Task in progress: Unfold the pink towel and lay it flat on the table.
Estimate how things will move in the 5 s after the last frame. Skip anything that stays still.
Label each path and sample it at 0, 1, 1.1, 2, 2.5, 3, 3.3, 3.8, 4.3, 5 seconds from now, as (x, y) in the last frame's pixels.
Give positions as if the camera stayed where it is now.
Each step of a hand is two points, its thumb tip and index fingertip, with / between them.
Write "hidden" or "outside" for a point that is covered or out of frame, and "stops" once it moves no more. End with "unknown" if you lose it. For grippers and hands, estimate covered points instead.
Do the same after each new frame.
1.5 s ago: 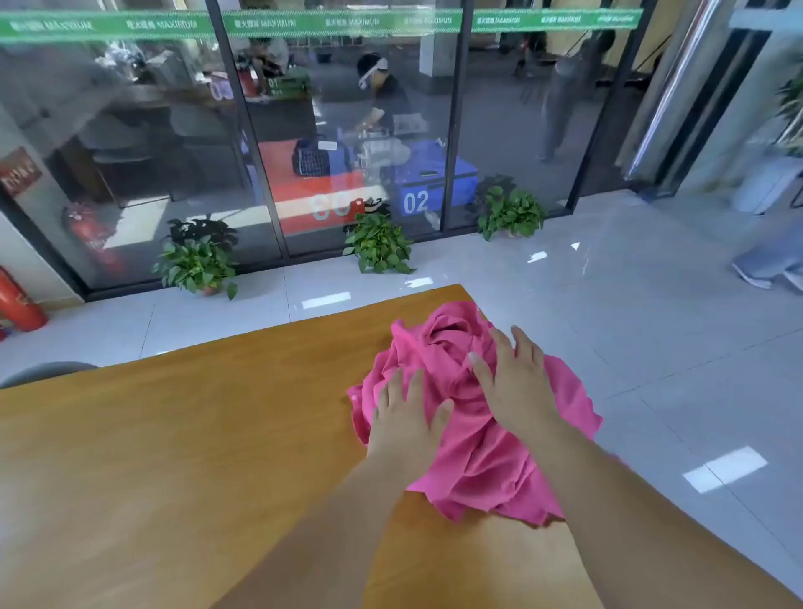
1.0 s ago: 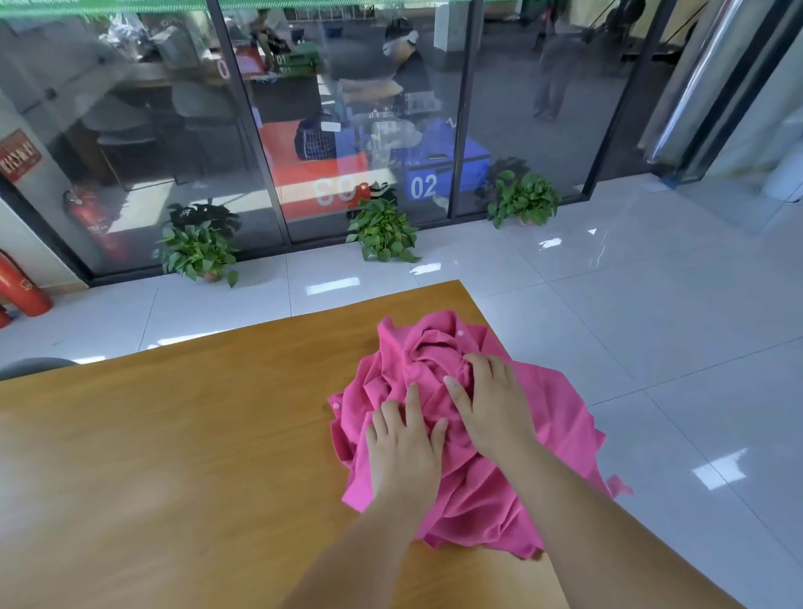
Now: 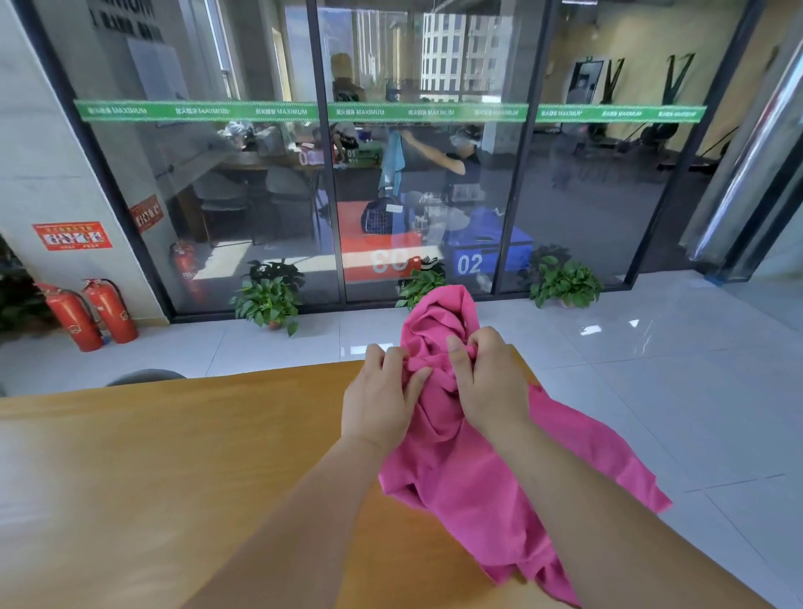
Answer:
pink towel: (458, 433) outside outside (58, 591) outside outside outside (50, 575) (46, 564) outside
left hand: (424, 366)/(402, 363) outside outside (85, 608)/(88, 550) (43, 572)/(43, 550) (84, 515)/(104, 487) (95, 537)/(98, 487) (83, 507)/(81, 476) (72, 550)/(76, 515) outside
right hand: (455, 336)/(472, 358) outside/(23, 385) outside/(37, 381) (168, 561)/(196, 514) (169, 547)/(170, 519) (206, 414)/(216, 391) (117, 536)/(143, 494) (215, 469)/(243, 450) (140, 554)/(154, 511) (165, 553)/(155, 550)

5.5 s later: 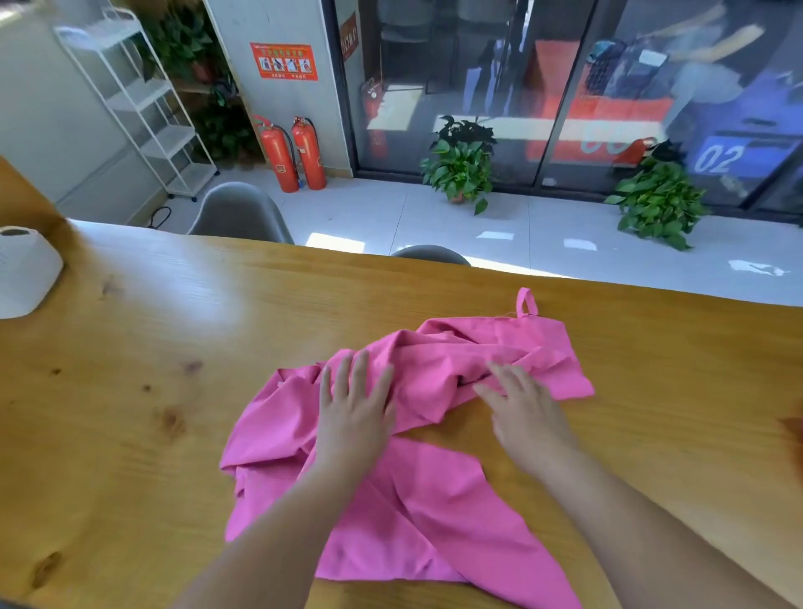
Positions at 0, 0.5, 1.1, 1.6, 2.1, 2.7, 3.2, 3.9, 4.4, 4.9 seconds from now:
pink towel: (395, 427) (369, 427) (349, 398) (342, 391) (357, 383) (372, 364) (388, 362) (377, 363) (375, 362) (368, 372)
left hand: (387, 401)/(383, 368) (337, 417)/(346, 390) (286, 328)/(300, 289) (299, 464)/(307, 421) (369, 470)/(376, 417) (345, 306)/(352, 301) (412, 395)/(419, 362) (370, 373)/(376, 359) (390, 373)/(392, 371) (346, 388)/(347, 393)
right hand: (504, 417)/(482, 386) (472, 443)/(466, 429) (524, 364)/(521, 351) (469, 441)/(458, 391) (477, 474)/(467, 439) (553, 336)/(543, 335) (492, 416)/(476, 376) (437, 400)/(419, 371) (433, 413)/(413, 376) (482, 411)/(480, 390)

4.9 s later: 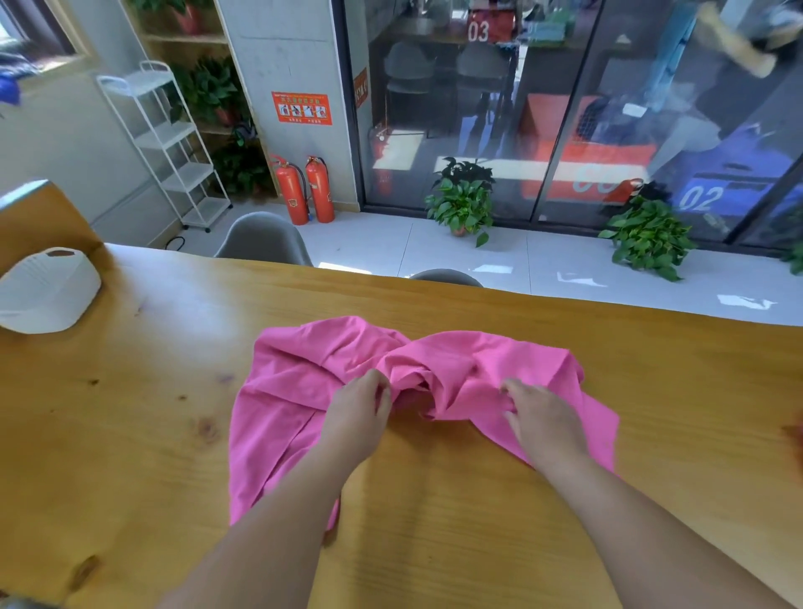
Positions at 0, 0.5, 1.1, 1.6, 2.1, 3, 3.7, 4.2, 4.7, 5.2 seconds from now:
pink towel: (401, 377) (433, 457) (502, 557) (500, 547) (495, 497) (505, 439) (524, 432) (544, 421) (565, 385) (569, 380)
left hand: (383, 391)/(384, 395) (487, 549)/(490, 496) outside (583, 562)/(579, 502) (560, 438)/(540, 410) (531, 370)/(512, 354) (534, 378)/(515, 338) (537, 385)/(522, 344) (523, 330)/(527, 298) (541, 305)/(526, 286)
right hand: (508, 414)/(505, 395) (620, 594)/(617, 592) outside (664, 574)/(674, 519) (644, 441)/(661, 419) (620, 402)/(650, 377) (656, 433)/(670, 435) (625, 369)/(649, 349) (636, 334)/(648, 312) (642, 316)/(654, 301)

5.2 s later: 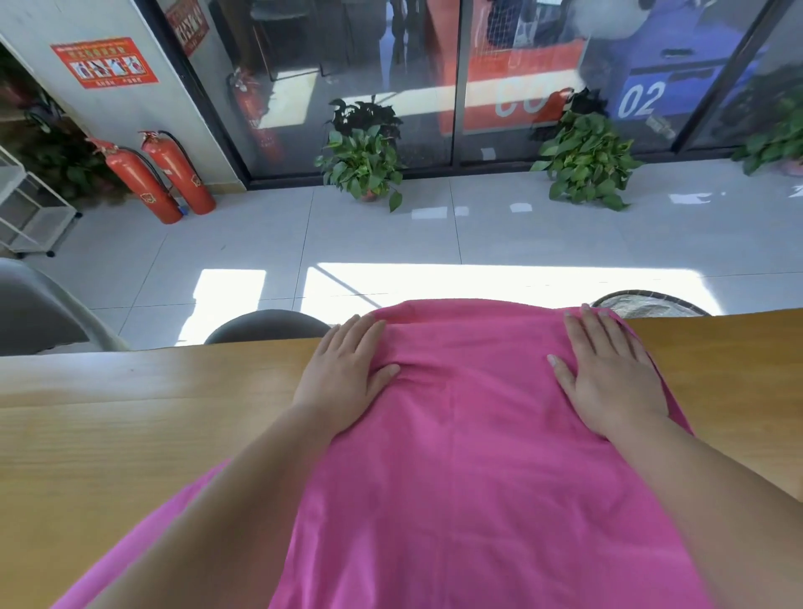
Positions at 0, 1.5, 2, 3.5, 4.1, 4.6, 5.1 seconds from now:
pink towel: (452, 490) outside outside outside outside outside outside
left hand: (397, 364)/(379, 325) outside outside outside outside outside outside
right hand: (558, 350)/(578, 312) outside outside outside outside outside outside

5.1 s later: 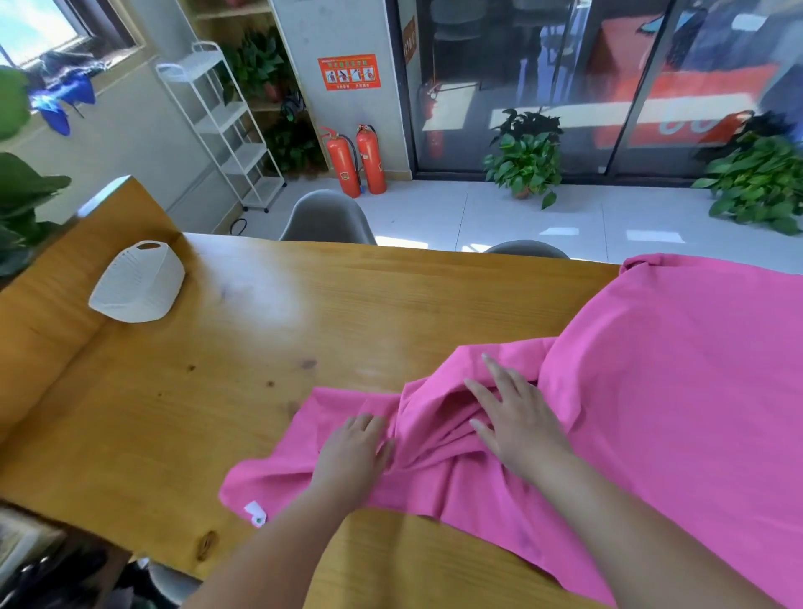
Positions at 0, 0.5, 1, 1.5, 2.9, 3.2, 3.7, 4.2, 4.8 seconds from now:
pink towel: (590, 433) (588, 441) (568, 421) (545, 429) (471, 361) (451, 361) (427, 372) (423, 403) (442, 436)
left hand: (392, 440)/(385, 434) (413, 389)/(421, 372) (415, 386)/(420, 358) (368, 404)/(366, 383) (309, 360)/(303, 337) (285, 347)/(290, 328) (263, 347)/(264, 333) (232, 425)/(230, 400) (215, 531)/(206, 492)
right hand: (473, 420)/(471, 380) (473, 444)/(481, 410) (484, 423)/(492, 428) (470, 417)/(478, 410) (388, 395)/(403, 364) (370, 402)/(389, 377) (354, 428)/(369, 392) (332, 469)/(355, 418) (376, 580)/(410, 519)

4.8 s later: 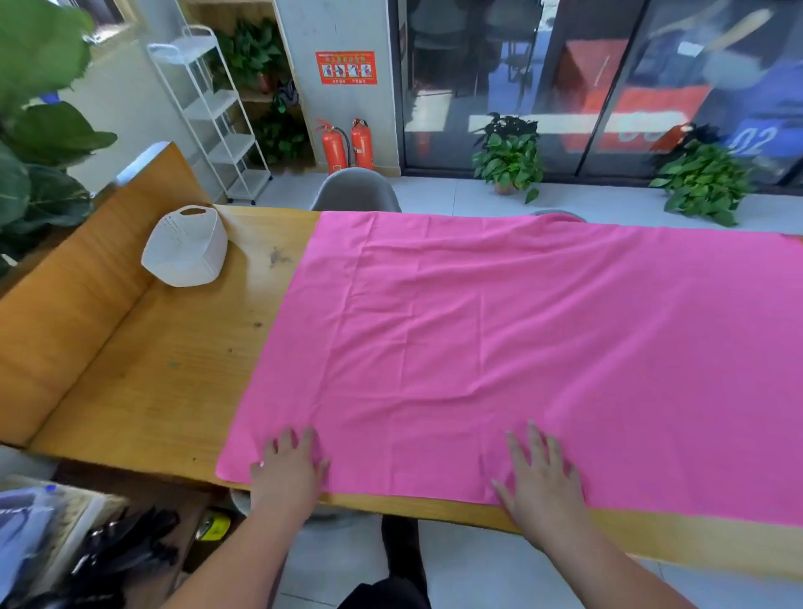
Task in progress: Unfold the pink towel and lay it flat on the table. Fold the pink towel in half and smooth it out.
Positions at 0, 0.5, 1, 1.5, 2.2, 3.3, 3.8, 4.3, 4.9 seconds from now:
pink towel: (540, 352) (565, 369) (535, 353) (569, 356) (695, 386) (704, 390) (654, 387) (593, 370) (557, 363)
left hand: (329, 458)/(309, 427) (375, 468)/(368, 429) (528, 455)/(528, 408) (619, 470)/(603, 443) (750, 537)/(716, 478) (723, 557)/(685, 495) (622, 515)/(587, 464) (430, 487)/(405, 458) (345, 467)/(316, 442)
right hand: (492, 479)/(511, 429) (561, 520)/(569, 470) (641, 493)/(654, 462) (767, 477)/(766, 444) outside outside (801, 531)/(795, 478) (571, 494)/(579, 448) (517, 452)/(534, 418)

